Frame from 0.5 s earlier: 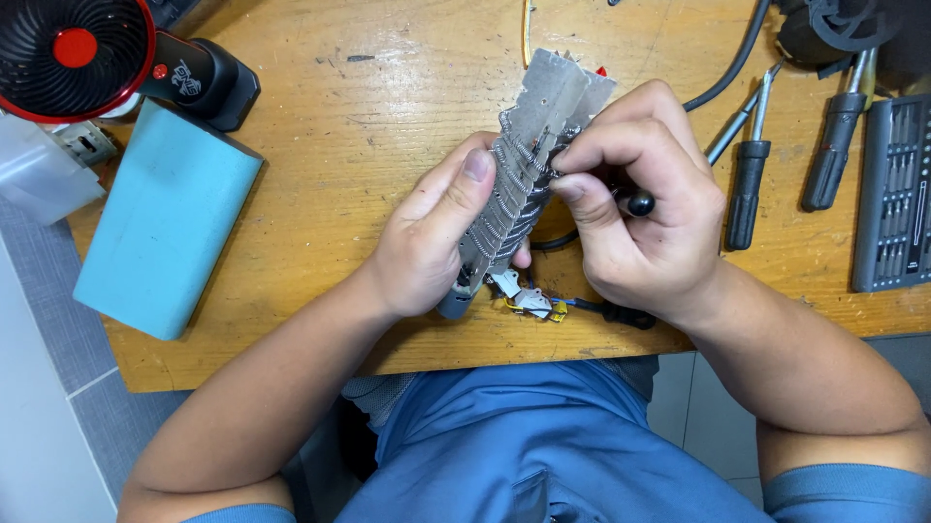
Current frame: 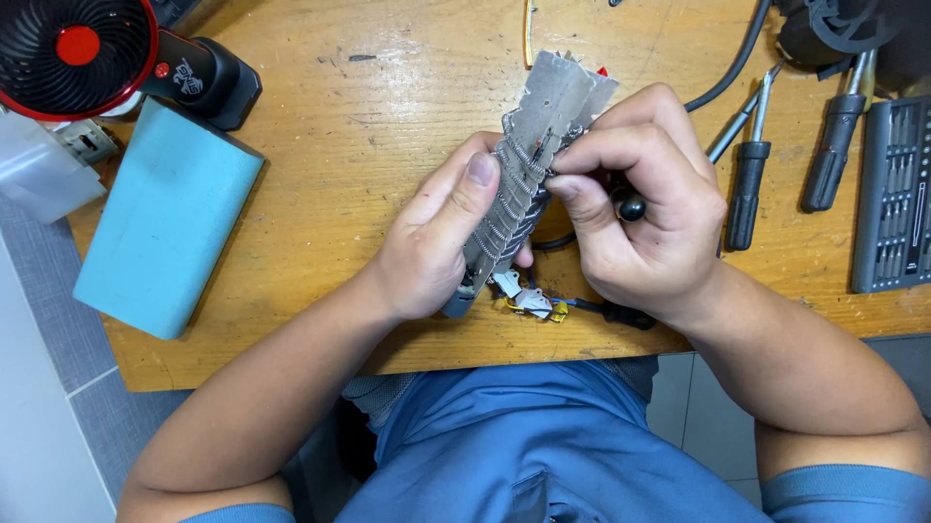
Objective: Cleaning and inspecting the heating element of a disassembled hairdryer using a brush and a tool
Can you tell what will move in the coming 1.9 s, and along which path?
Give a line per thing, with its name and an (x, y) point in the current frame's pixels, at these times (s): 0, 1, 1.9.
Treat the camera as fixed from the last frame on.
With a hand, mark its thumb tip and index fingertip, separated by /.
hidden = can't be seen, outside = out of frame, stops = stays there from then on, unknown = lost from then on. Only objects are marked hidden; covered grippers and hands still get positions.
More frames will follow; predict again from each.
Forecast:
hairdryer heating element with wire coils: (522, 177) (514, 174) (507, 162)
slim black-handled tool: (628, 206) (658, 152) (656, 130)
left hand: (488, 164)/(531, 174) (483, 155)/(531, 144) (380, 367)/(299, 349)
right hand: (561, 175)/(562, 160) (568, 131)/(576, 117) (572, 116)/(595, 136)

